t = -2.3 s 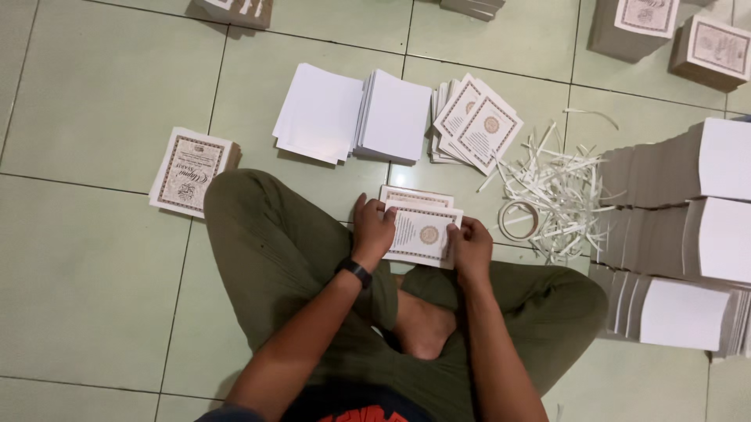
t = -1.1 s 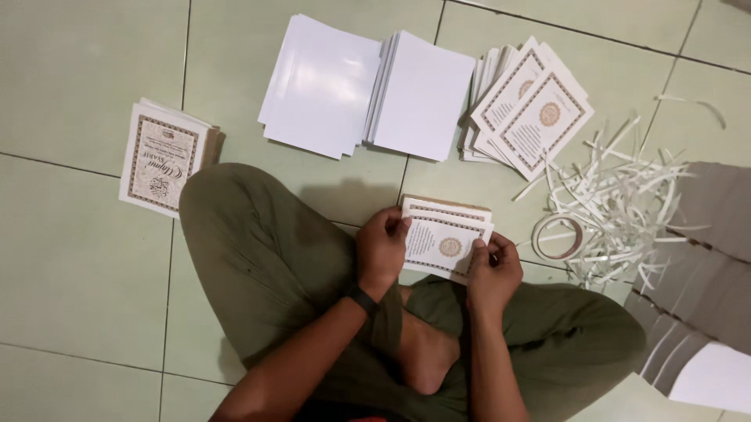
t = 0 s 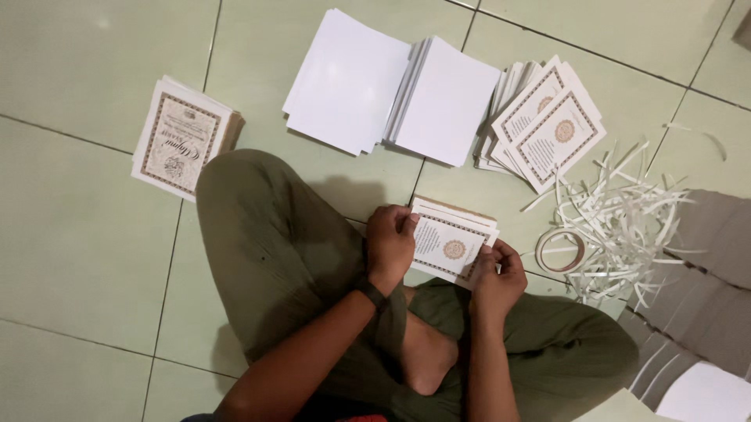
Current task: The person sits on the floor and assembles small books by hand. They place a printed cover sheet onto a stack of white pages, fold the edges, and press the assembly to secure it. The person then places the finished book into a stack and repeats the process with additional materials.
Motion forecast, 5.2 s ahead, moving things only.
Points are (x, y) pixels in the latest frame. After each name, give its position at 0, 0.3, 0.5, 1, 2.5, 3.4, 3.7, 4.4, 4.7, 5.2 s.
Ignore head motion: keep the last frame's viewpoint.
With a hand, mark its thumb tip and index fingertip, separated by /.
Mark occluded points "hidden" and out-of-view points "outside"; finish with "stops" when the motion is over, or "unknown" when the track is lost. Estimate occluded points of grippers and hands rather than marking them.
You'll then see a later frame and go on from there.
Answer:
small book block of pages: (454, 211) (454, 211) (454, 211) (454, 211) (454, 211) (454, 211) (454, 211) (450, 252) (449, 257) (445, 257)
left hand: (414, 213)/(411, 215) (413, 211)/(411, 208) (413, 210)/(413, 204) (414, 208)/(411, 202) (415, 208)/(412, 203) (416, 206)/(413, 200) (417, 209)/(413, 203) (426, 210)/(416, 207) (443, 224)/(417, 217) (430, 218)/(415, 218)
right hand: (483, 250)/(492, 243) (486, 246)/(494, 241) (486, 245)/(495, 238) (489, 242)/(497, 236) (491, 238)/(496, 232) (492, 240)/(496, 236) (492, 243)/(496, 236) (475, 236)/(506, 233) (450, 219)/(499, 232) (476, 223)/(497, 229)

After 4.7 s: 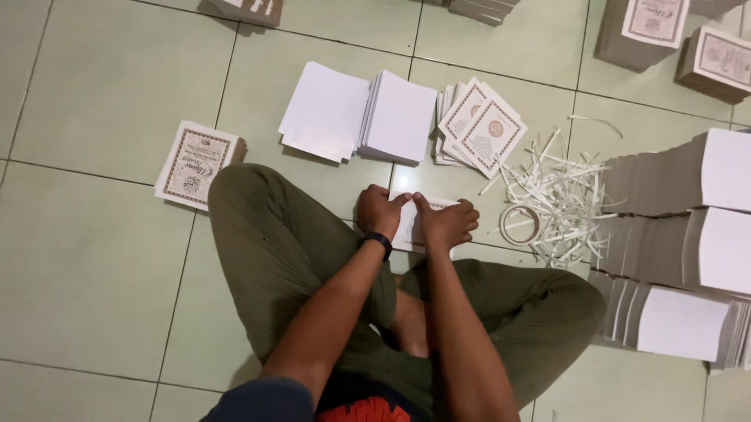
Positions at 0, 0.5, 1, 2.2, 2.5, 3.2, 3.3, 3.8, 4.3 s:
roll of double-sided tape: (519, 224) (519, 224) (519, 224) (519, 224) (519, 224) (514, 220) (517, 221) (494, 216) (449, 258)
left hand: (409, 196)/(389, 198) (399, 195)/(388, 199) (412, 194)/(390, 197) (444, 200)/(441, 204) (445, 205)/(444, 206) (454, 206)/(452, 201) (452, 211)/(460, 206) (447, 249)/(453, 238) (426, 265)/(427, 258)
right hand: (416, 198)/(459, 205) (440, 203)/(458, 208) (423, 197)/(459, 207) (449, 213)/(459, 209) (448, 213)/(459, 210) (499, 226)/(509, 227) (503, 227)/(508, 230) (490, 236)/(496, 234) (439, 288)/(445, 284)

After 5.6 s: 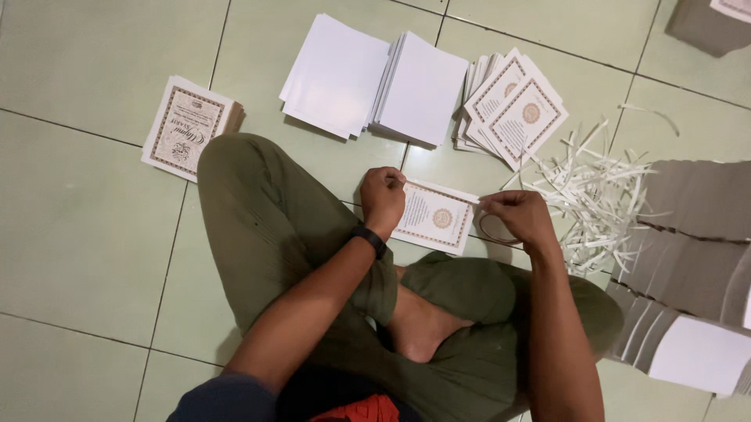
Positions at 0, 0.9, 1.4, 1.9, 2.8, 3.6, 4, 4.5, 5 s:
white tape backing strip: (441, 190) (441, 186) (441, 186) (441, 185) (443, 187) (445, 190) (461, 197) (441, 192) hidden
left hand: (395, 180)/(403, 182) (396, 179)/(401, 180) (399, 178)/(401, 179) (397, 180)/(401, 179) (401, 179)/(400, 180) (414, 175)/(400, 175) (464, 196)/(443, 193) (404, 177)/(402, 175) (474, 193)/(475, 195)

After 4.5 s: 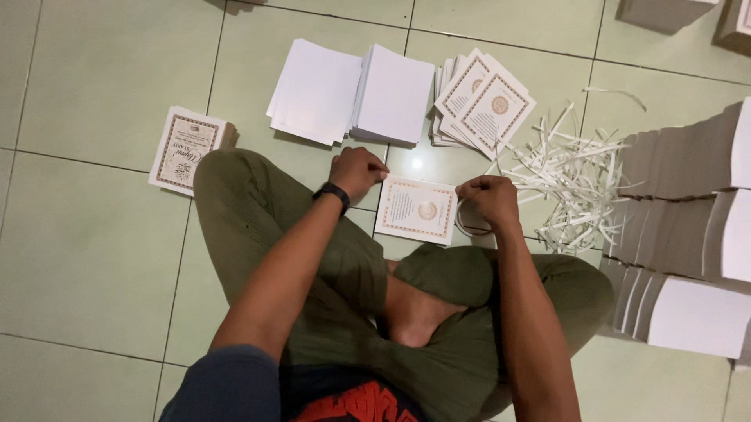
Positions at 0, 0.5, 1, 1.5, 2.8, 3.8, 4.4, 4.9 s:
roll of double-sided tape: (473, 216) (475, 215) (473, 217) (481, 212) (480, 214) (510, 203) (518, 204) (518, 204)
left hand: (388, 174)/(386, 173) (454, 182)/(455, 184) (455, 185)/(451, 186) (468, 198)/(464, 189) (444, 227)/(457, 216) (394, 171)/(377, 156) (403, 184)/(375, 176) (383, 179)/(384, 184)
right hand: (460, 189)/(461, 191) (463, 192)/(463, 188) (462, 193)/(461, 189) (485, 189)/(485, 188) (466, 219)/(477, 194) (516, 211)/(532, 204) (413, 182)/(455, 182) (447, 191)/(459, 189)

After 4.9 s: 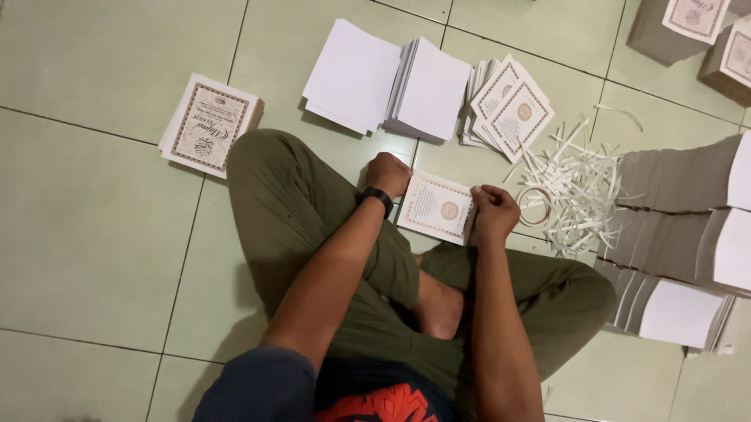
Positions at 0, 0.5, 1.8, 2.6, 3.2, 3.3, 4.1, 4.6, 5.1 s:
folded white sheet with ornate gold print inside: (433, 89) (433, 89) (433, 89) (433, 89) (440, 88) (442, 106) (460, 240) (455, 291) (451, 257)
white tape backing strip: (444, 181) (457, 175) (455, 175) (610, 214) hidden hidden hidden hidden hidden
left hand: (411, 172)/(411, 177) (437, 180)/(429, 157) (454, 188)/(453, 168) (422, 143)/(437, 126) (424, 119)/(429, 102) (435, 124)/(429, 118) (442, 200)/(431, 201) (426, 257)/(440, 259) (410, 213)/(417, 212)
right hand: (473, 189)/(484, 188) (480, 188)/(485, 181) (469, 176)/(468, 173) (624, 211)/(617, 206) (592, 207)/(603, 202) (596, 205)/(606, 202) (499, 279)/(526, 234) (479, 301)/(509, 258) (488, 281)/(515, 243)

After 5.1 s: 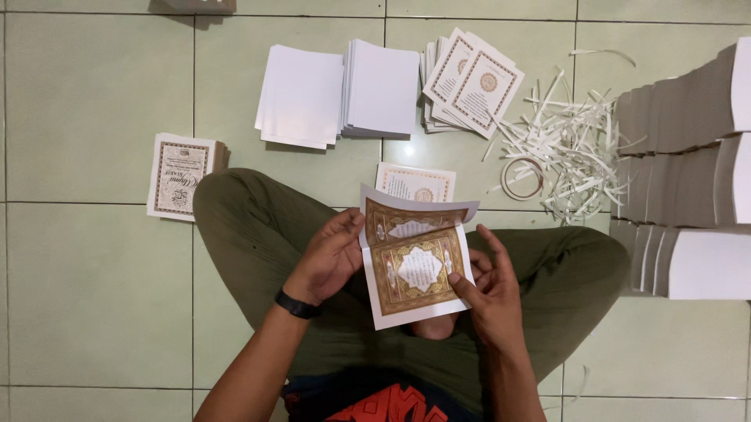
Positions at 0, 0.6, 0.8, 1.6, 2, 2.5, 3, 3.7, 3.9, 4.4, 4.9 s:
printed page with gold medallion: (415, 190) (415, 190) (415, 187) (418, 185) (419, 186) (422, 171) (422, 171) hidden hidden hidden hidden
small book block of pages: (415, 191) (415, 191) (415, 188) (419, 186) (420, 188) (423, 172) stops
folded white sheet with ornate gold print inside: (417, 256) (423, 237) (435, 227) (442, 227) (442, 230) (434, 209) (427, 200) (422, 194) stops
left hand: (360, 222)/(366, 220) (396, 199)/(379, 167) (380, 196)/(358, 177) (379, 204)/(372, 180) (383, 202)/(376, 181) (385, 177)/(386, 182) (385, 189)/(384, 178) stops
right hand: (452, 275)/(479, 228) (461, 233)/(466, 213) (467, 213)/(473, 190) (467, 206)/(471, 186) (468, 208)/(473, 190) (468, 203)/(480, 183) (457, 201)/(464, 192) (453, 199)/(462, 189) stops

